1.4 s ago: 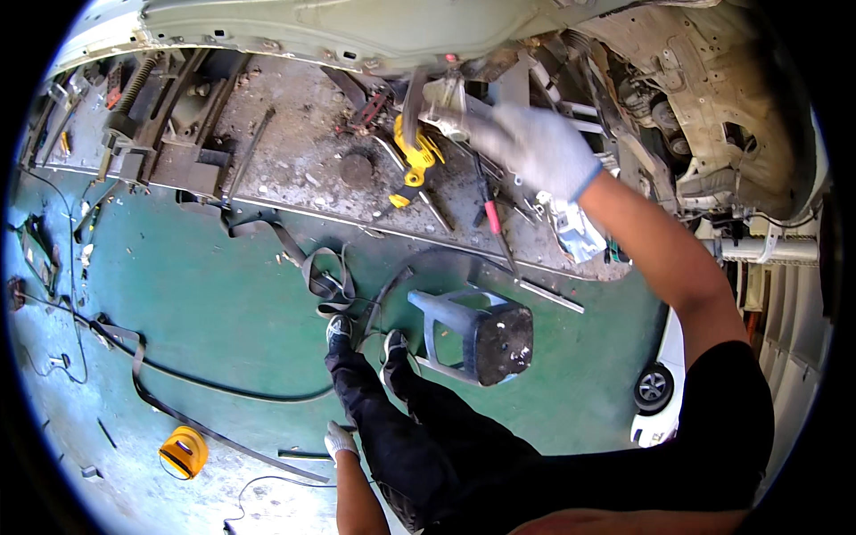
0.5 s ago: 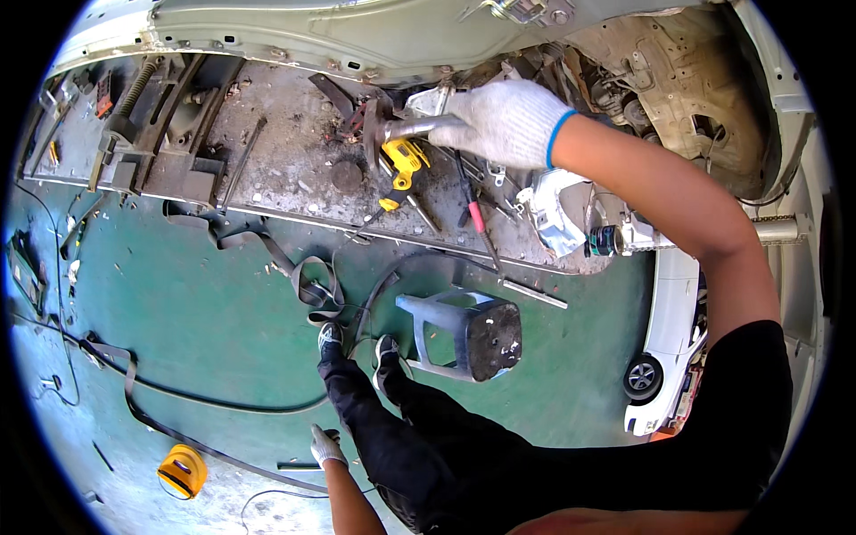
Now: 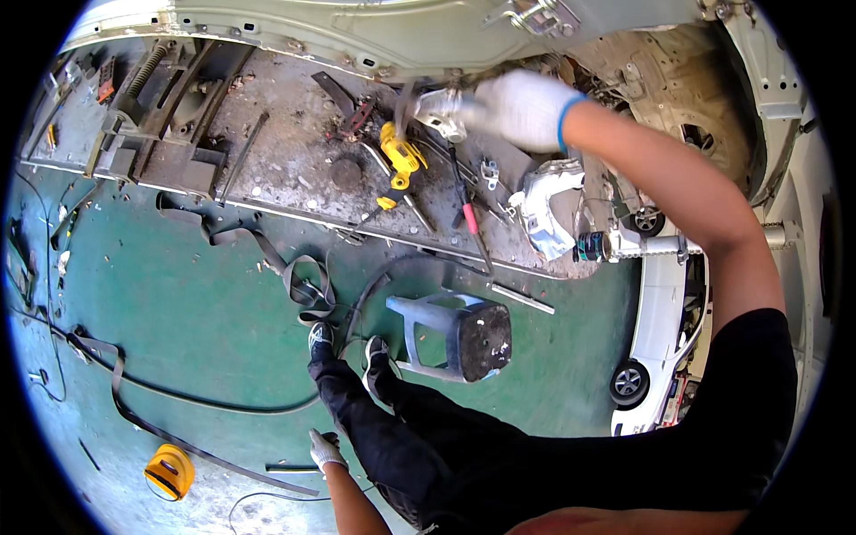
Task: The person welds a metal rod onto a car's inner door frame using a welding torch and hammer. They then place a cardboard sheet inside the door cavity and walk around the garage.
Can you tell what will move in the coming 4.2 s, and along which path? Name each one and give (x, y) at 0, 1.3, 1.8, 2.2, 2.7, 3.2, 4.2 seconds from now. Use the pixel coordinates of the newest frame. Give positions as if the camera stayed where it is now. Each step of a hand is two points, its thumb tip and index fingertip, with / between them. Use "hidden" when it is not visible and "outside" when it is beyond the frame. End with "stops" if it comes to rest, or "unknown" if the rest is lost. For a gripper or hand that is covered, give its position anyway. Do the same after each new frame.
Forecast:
metal hammer: (444, 107) (445, 122) (430, 123) (404, 136) (403, 128) (433, 202) (431, 146)
left hand: (308, 429)/(332, 435) (313, 429)/(334, 438) (307, 427)/(329, 435) (299, 430)/(322, 437) (243, 406)/(266, 415) outside outside
right hand: (459, 113)/(492, 105) (453, 153)/(472, 139) (432, 154)/(453, 158) (416, 148)/(441, 157) (405, 154)/(426, 156) (434, 196)/(411, 217) (430, 110)/(425, 136)

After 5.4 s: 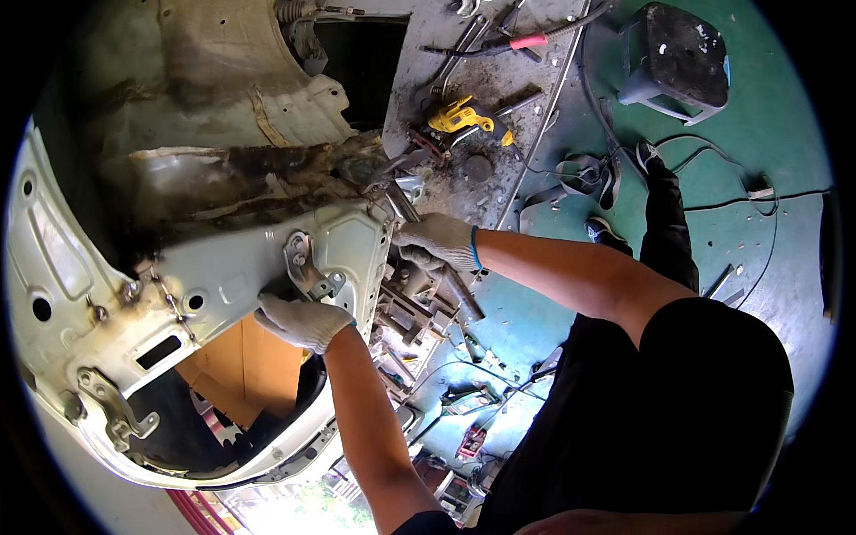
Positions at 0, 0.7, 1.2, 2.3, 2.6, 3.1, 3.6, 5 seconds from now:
metal hammer: (419, 227) (418, 204) (408, 213) (414, 228) (414, 217) (417, 223) (428, 224) (413, 237)
left hand: (257, 296)/(268, 290) (297, 290)/(279, 302) (304, 298)/(289, 313) (309, 299)/(285, 317) (316, 294)/(279, 308) (292, 274)/(272, 284) (241, 330)/(228, 319) (111, 434)/(91, 400)
right hand: (395, 241)/(409, 258) (387, 227)/(398, 245) (393, 228)/(408, 241) (394, 253)/(410, 265) (388, 242)/(404, 255) (396, 243)/(410, 253) (388, 228)/(406, 248) (393, 253)/(401, 272)

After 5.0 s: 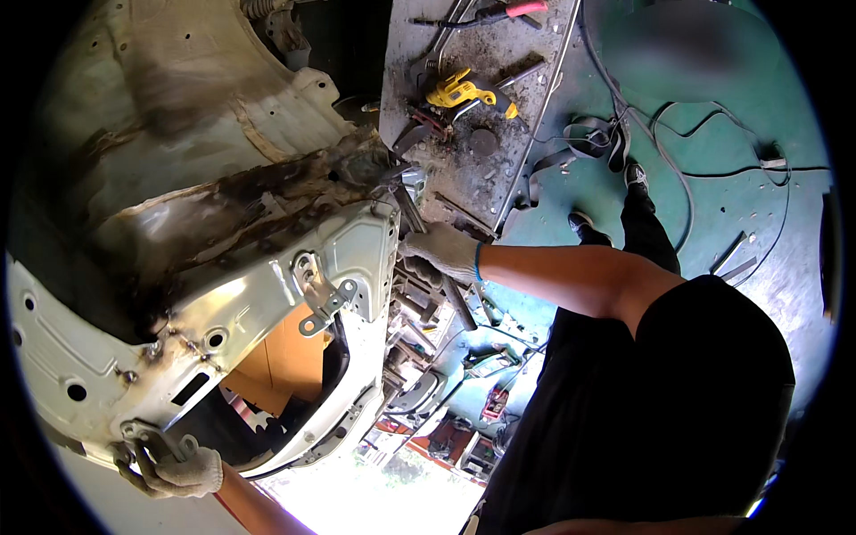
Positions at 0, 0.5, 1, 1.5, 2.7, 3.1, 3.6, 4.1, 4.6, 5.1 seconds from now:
metal hammer: (420, 230) (416, 248) (407, 233) (384, 219) (281, 257) (427, 210) (545, 255) (718, 361) (663, 293) (692, 257)
left hand: (159, 469)/(134, 441) (156, 432)/(142, 448) (159, 429)/(147, 447) (162, 426)/(147, 451) (155, 451)/(139, 441) (142, 432)/(143, 439) (150, 431)/(131, 436) (405, 287)/(363, 289) (382, 292)/(357, 292) (216, 313)/(211, 292)
right hand: (401, 249)/(411, 266) (395, 264)/(403, 280) (397, 249)/(409, 266) (379, 242)/(400, 262) (262, 274)/(299, 279) (396, 220)/(415, 227) (522, 255)/(537, 265) (690, 335)/(687, 347) (654, 302)/(660, 304) (690, 276)/(695, 282)

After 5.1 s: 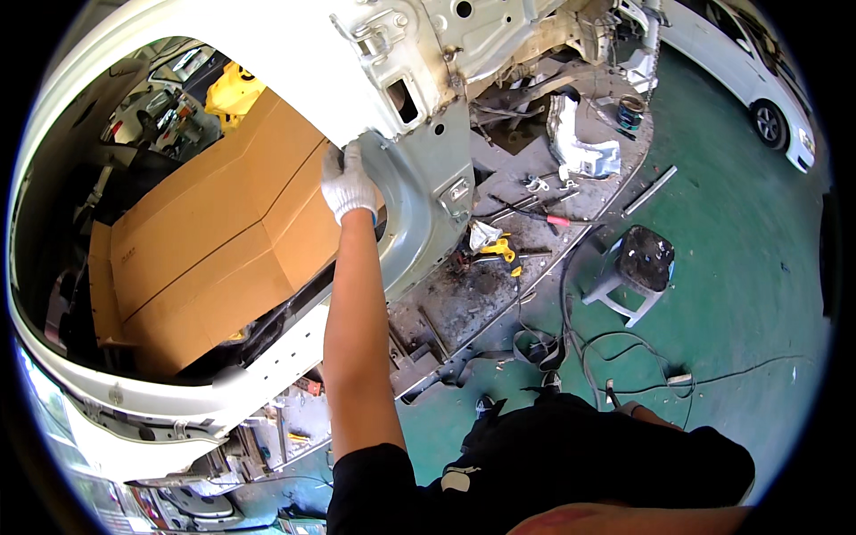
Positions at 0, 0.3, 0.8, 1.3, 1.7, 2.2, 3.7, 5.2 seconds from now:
metal hammer: (614, 399) (627, 369) (505, 240) (471, 234) (431, 276) (364, 221) (289, 239) (291, 277)
large brown cardboard sheet: (234, 234) (234, 234) (234, 234) (234, 234) (248, 226) (193, 247) (159, 206) (233, 175)
left hand: (352, 147)/(343, 145) (346, 145)/(340, 150) (372, 149)/(359, 152) (343, 213)/(329, 207) (235, 319)/(241, 311) (225, 309)/(221, 299) (95, 286)/(100, 271) (176, 258)/(169, 263)
right hand: (611, 415)/(616, 419) (624, 385)/(628, 385) (519, 262)/(523, 269) (464, 268)/(469, 274) (426, 301)/(423, 299) (356, 236)/(357, 229) (270, 241)/(272, 236) (284, 296)/(290, 299)

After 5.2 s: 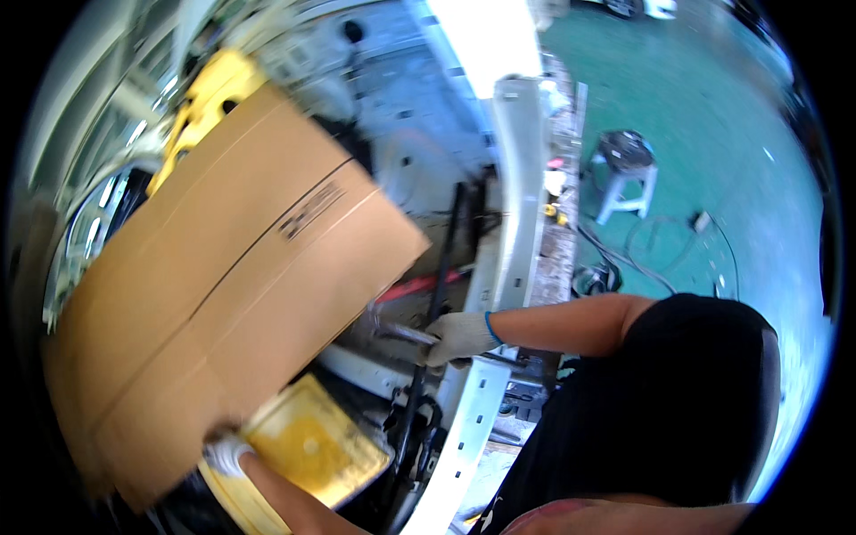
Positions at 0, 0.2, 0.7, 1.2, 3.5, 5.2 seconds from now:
metal hammer: (417, 337) (518, 333) (587, 261) (579, 109) (552, 125) hidden
large brown cardboard sheet: (221, 288) (221, 268) (277, 272) stops
left hand: (208, 431)/(203, 442) (222, 432)/(209, 444) (315, 81)/(248, 61) outside outside (447, 325)/(450, 318)
right hand: (428, 363)/(433, 363) (536, 347)/(538, 342) (607, 273)/(605, 272) (599, 116)/(580, 132) (570, 125)/(567, 136) (720, 290)/(722, 294)

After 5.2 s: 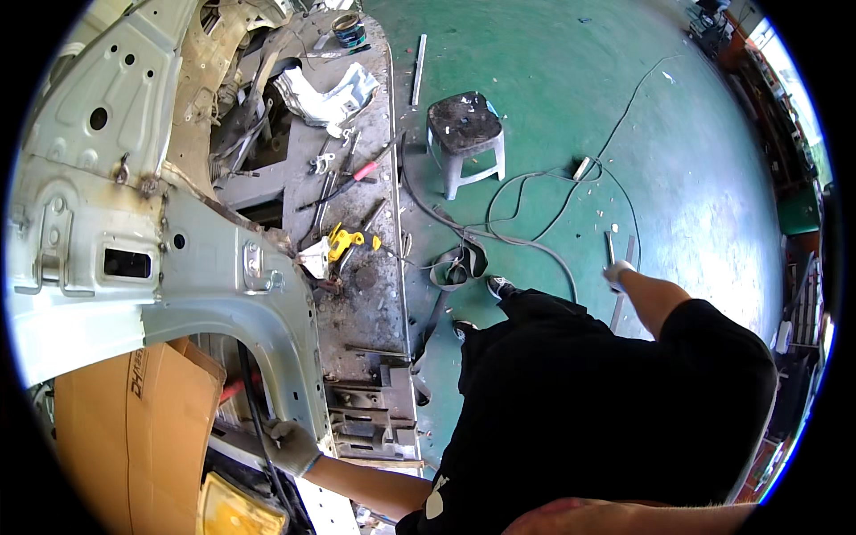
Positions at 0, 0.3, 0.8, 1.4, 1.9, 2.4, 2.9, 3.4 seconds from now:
left hand: (258, 434)/(260, 426) (287, 430)/(297, 415) (565, 417)/(568, 418) (604, 376)/(606, 364) (642, 411)/(642, 405) unknown
right hand: (603, 278)/(606, 281) (607, 307)/(605, 305) (554, 179)/(557, 180) (480, 289)/(483, 287) (521, 324)/(519, 314) (474, 434)/(474, 432) (508, 504)/(506, 495) (496, 483)/(498, 482)

